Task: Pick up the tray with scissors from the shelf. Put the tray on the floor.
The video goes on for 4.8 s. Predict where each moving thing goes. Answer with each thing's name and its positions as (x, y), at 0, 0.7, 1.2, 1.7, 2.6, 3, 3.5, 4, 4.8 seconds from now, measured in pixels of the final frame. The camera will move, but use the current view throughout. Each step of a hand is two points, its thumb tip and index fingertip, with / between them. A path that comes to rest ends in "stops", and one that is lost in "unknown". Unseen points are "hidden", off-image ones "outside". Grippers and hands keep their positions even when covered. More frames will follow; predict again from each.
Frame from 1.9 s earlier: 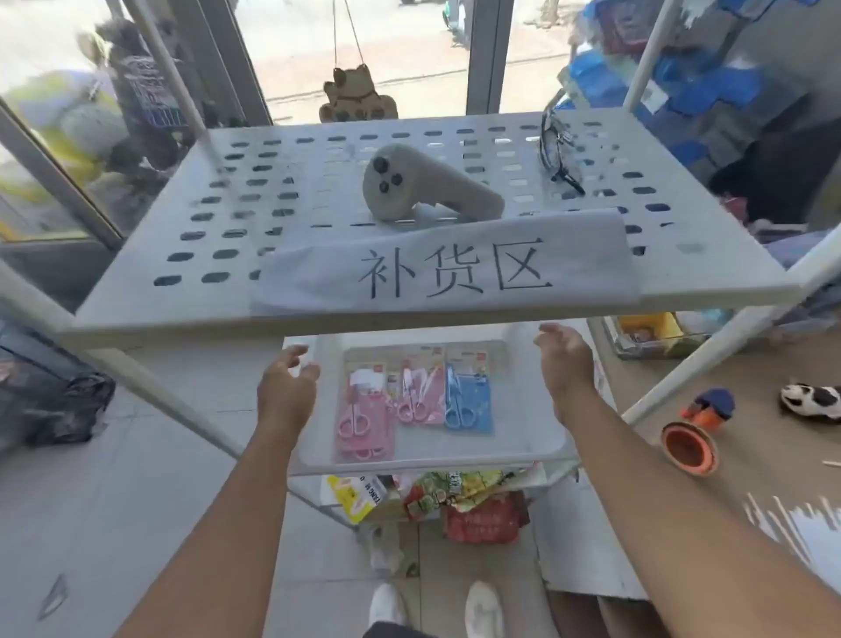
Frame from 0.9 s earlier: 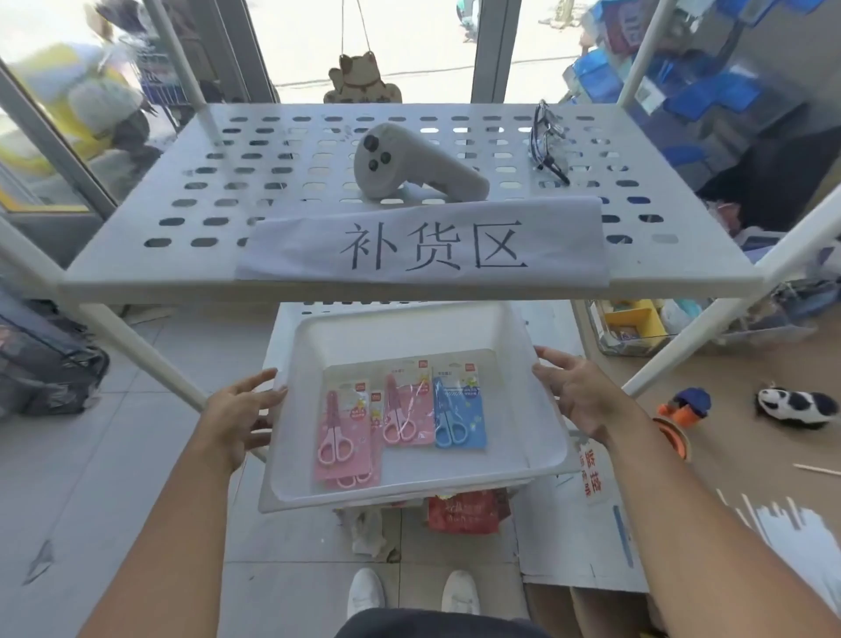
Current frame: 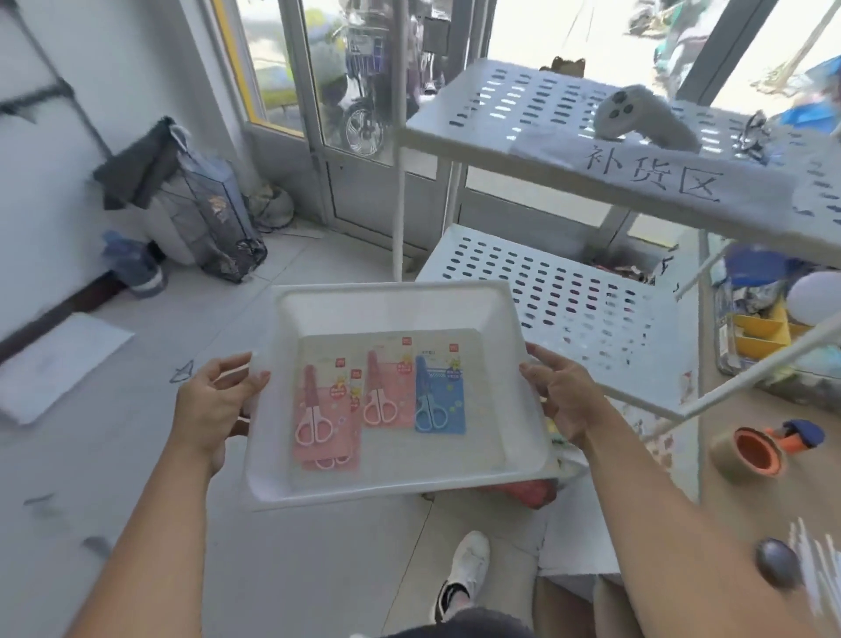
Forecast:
white plastic tray: (397, 392) (8, 568) outside outside hidden hidden hidden outside outside
pink scissors pack: (322, 408) outside outside outside hidden hidden hidden hidden outside
pink scissors pack: (390, 381) outside outside outside hidden hidden hidden hidden outside
pink scissors pack: (343, 426) outside outside outside hidden hidden hidden hidden outside
blue scissors pack: (439, 388) (70, 507) outside outside outside hidden outside outside outside
left hand: (268, 369)/(255, 356) outside outside unknown
right hand: (521, 368)/(514, 346) (153, 408)/(138, 391) outside outside outside outside outside outside outside

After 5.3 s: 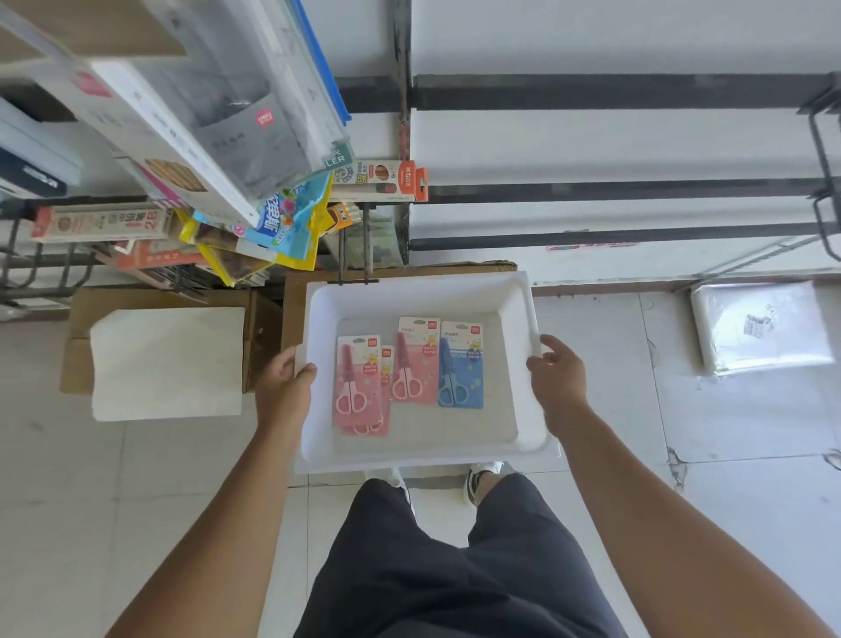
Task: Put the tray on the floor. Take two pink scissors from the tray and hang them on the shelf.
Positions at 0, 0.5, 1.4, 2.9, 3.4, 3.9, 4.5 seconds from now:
pink scissors pack: (357, 381) (361, 378) (384, 368) (515, 267) hidden hidden hidden
pink scissors pack: (417, 360) (419, 359) (430, 355) (761, 285) hidden hidden hidden
pink scissors pack: (377, 395) (394, 397) stops
left hand: (311, 366)/(297, 348) (368, 377)/(360, 364) (395, 375)/(370, 352) (535, 300)/(538, 264) unknown
right hand: (536, 362)/(539, 337) (462, 373)/(468, 351) (430, 371)/(448, 358) (750, 274)/(720, 274) unknown

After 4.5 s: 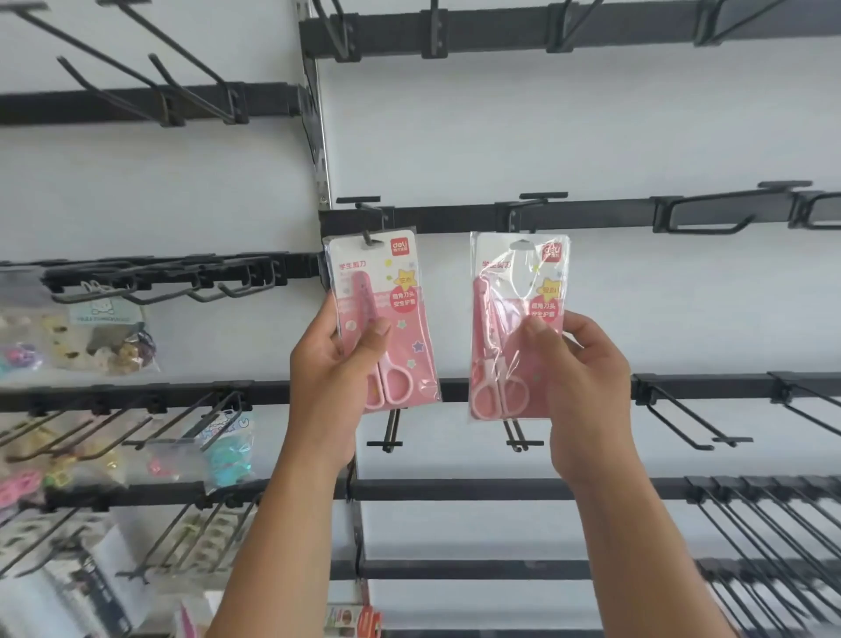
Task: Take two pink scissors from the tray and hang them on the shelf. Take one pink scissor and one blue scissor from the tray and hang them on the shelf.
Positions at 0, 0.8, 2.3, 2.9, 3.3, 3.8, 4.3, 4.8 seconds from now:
pink scissors pack: (518, 326) (539, 320) stops
left hand: (388, 321)/(376, 280) (390, 319)/(382, 294) (411, 495)/(375, 461) outside/(344, 622) outside outside outside outside
right hand: (532, 319)/(525, 323) (559, 304)/(548, 309) (524, 466)/(527, 422) outside/(424, 597) outside outside outside outside

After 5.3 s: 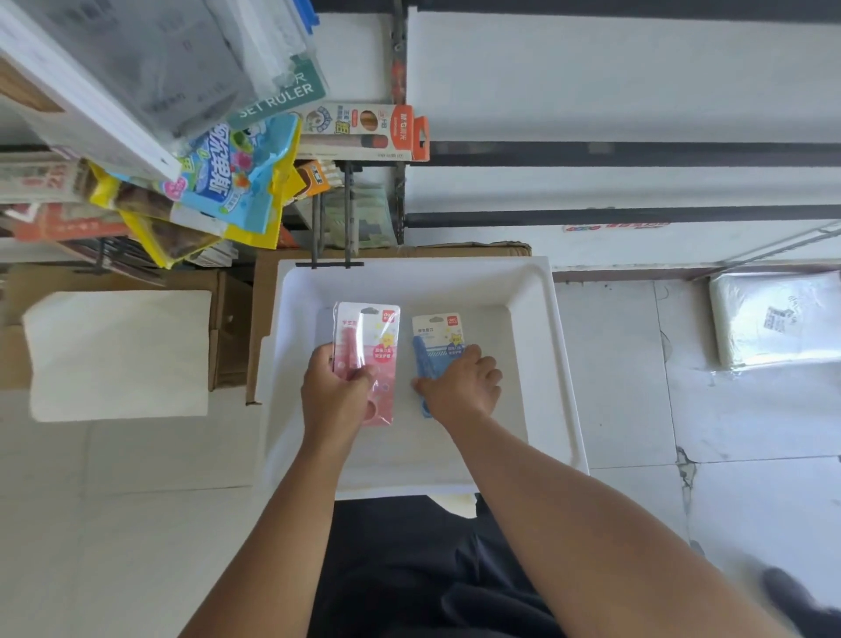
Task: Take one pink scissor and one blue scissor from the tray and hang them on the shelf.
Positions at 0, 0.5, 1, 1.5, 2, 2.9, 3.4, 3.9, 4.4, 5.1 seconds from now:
pink scissors pack: (365, 363) (343, 361) (362, 378) (776, 488) hidden hidden hidden hidden hidden hidden
blue scissors pack: (442, 363) (437, 360) (475, 355) (785, 289) hidden hidden hidden hidden hidden hidden
left hand: (372, 362)/(351, 347) (355, 356)/(335, 342) (380, 364)/(365, 348) (563, 340)/(533, 278) unknown
right hand: (417, 379)/(467, 357) (426, 375)/(466, 357) (470, 373)/(475, 353) (762, 333)/(758, 284) unknown

